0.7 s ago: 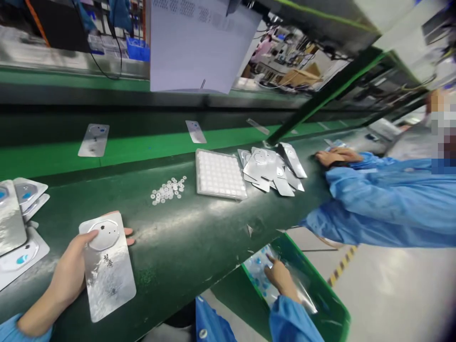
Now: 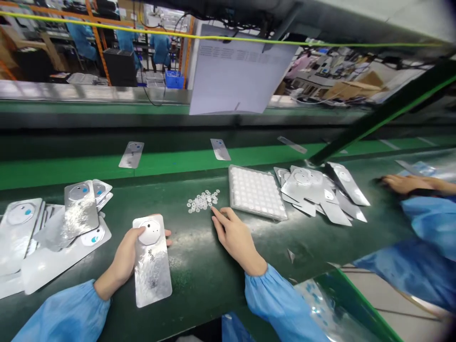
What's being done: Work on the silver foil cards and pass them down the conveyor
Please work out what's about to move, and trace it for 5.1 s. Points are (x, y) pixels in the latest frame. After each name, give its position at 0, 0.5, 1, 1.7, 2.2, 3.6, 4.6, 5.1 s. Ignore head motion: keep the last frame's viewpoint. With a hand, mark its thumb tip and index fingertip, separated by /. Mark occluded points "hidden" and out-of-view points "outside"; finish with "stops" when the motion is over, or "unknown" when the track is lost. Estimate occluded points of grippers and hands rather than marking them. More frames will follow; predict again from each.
silver foil card: (152, 260) (153, 252) (162, 270) (154, 278) (160, 270) (159, 263) (140, 264) (59, 146)
silver foil card: (131, 155) (131, 155) (131, 155) (131, 155) (131, 155) (131, 155) (131, 155) (76, 149)
small white ring: hidden (199, 320) (187, 252) (177, 257) (181, 249) (176, 245) hidden hidden
left hand: (150, 225)/(164, 228) (150, 222)/(160, 218) (174, 256)/(178, 242) (175, 262)/(181, 249) (176, 262)/(176, 234) (173, 255)/(175, 231) (168, 235)/(166, 231) unknown
right hand: (214, 219)/(210, 210) (208, 326)/(198, 324) (185, 248)/(186, 262) (177, 257)/(178, 264) (180, 248)/(181, 255) (176, 244)/(179, 251) (180, 235)/(170, 235) unknown

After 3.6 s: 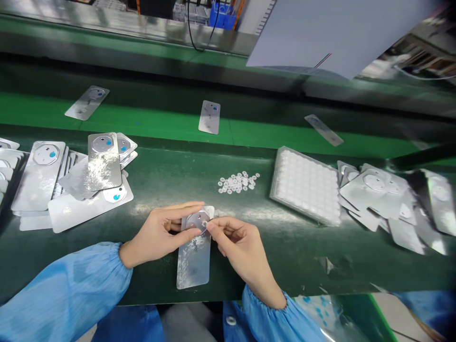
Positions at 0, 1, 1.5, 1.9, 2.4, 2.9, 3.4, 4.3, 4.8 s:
silver foil card: (195, 248) (172, 245) (70, 59) stops
silver foil card: (87, 103) (87, 103) (63, 84) (37, 64) (177, 229) (173, 231) (175, 234) (171, 227) (313, 216)
left hand: (200, 233)/(205, 208) (202, 213)/(194, 205) unknown
right hand: (207, 224)/(205, 230) (212, 215)/(195, 210) unknown

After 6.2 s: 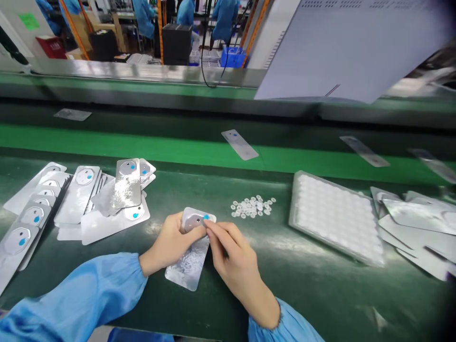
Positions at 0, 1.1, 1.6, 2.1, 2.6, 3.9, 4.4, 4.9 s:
silver foil card: (190, 250) (190, 245) outside (430, 239) (430, 239) (430, 239) hidden hidden
silver foil card: (240, 144) (240, 144) (240, 144) (223, 135) (181, 287) (186, 283) outside hidden
left hand: (208, 228)/(203, 230) (207, 229)/(200, 220) (289, 150)/(273, 138) (222, 121)/(216, 116) (199, 245)/(206, 229) (205, 257)/(209, 236) (291, 261)/(275, 224) (140, 180)/(126, 162)
right hand: (215, 237)/(205, 225) outside outside (285, 197)/(274, 186) (226, 263)/(211, 275) unknown

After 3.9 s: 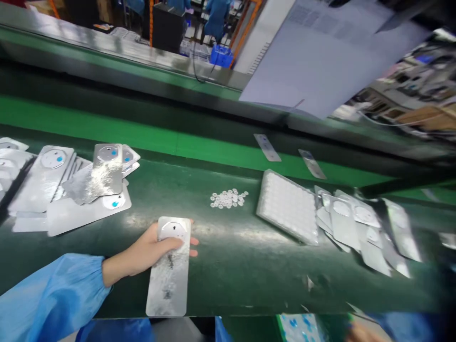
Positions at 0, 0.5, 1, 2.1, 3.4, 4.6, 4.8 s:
silver foil card: (170, 266) (410, 272) hidden (345, 224) stops
silver foil card: (107, 170) (107, 170) (104, 177) (175, 248) stops
left hand: (187, 242)/(191, 224) (261, 242)/(249, 212) (122, 166)/(106, 146) (196, 233)/(192, 236) (190, 238)/(188, 241) (190, 238)/(186, 243) (192, 235)/(188, 241)

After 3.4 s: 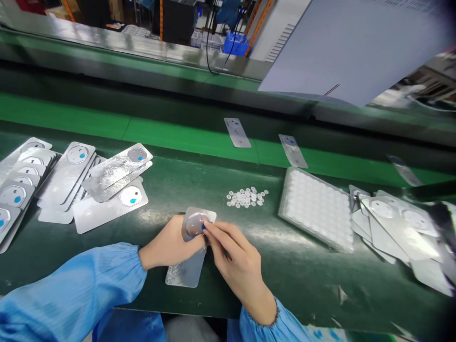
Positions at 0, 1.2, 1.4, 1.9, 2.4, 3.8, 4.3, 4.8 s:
silver foil card: (190, 248) (190, 250) (190, 248) (190, 246) (190, 249) (190, 239) (287, 218) (381, 198)
silver foil card: (237, 132) (237, 132) (237, 132) (237, 132) (237, 132) (237, 132) (237, 132) (221, 175)
left hand: (205, 236)/(203, 240) (204, 237)/(201, 241) (207, 234)/(203, 240) (209, 225)/(202, 237) (204, 232)/(198, 242) (230, 227)/(214, 223) (213, 135)/(204, 120) unknown
right hand: (212, 234)/(202, 225) (211, 230)/(202, 227) (216, 228)/(207, 229) (218, 237)/(204, 220) (213, 236)/(203, 226) outside unknown

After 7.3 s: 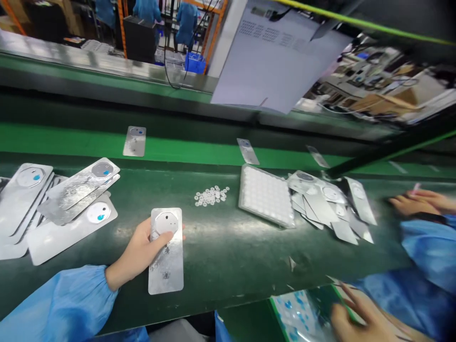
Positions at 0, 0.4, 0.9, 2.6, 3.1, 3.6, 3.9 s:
silver foil card: (166, 251) (166, 250) (166, 242) (162, 248) (125, 135) (115, 130) (115, 130)
silver foil card: (135, 142) (135, 142) (135, 142) (135, 142) (135, 142) (155, 210) (165, 246)
small white ring: hidden hidden (185, 228) (172, 227) hidden hidden hidden
left hand: (179, 231)/(177, 224) (176, 231)/(177, 221) (175, 234)/(179, 219) (172, 228)/(170, 228) (150, 121)/(148, 123) unknown
right hand: (310, 275)/(307, 271) (209, 195)/(210, 204) (183, 226)/(187, 236) (170, 228)/(181, 235) (199, 215)/(185, 231) (186, 218)/(174, 225) (169, 246)/(179, 266)

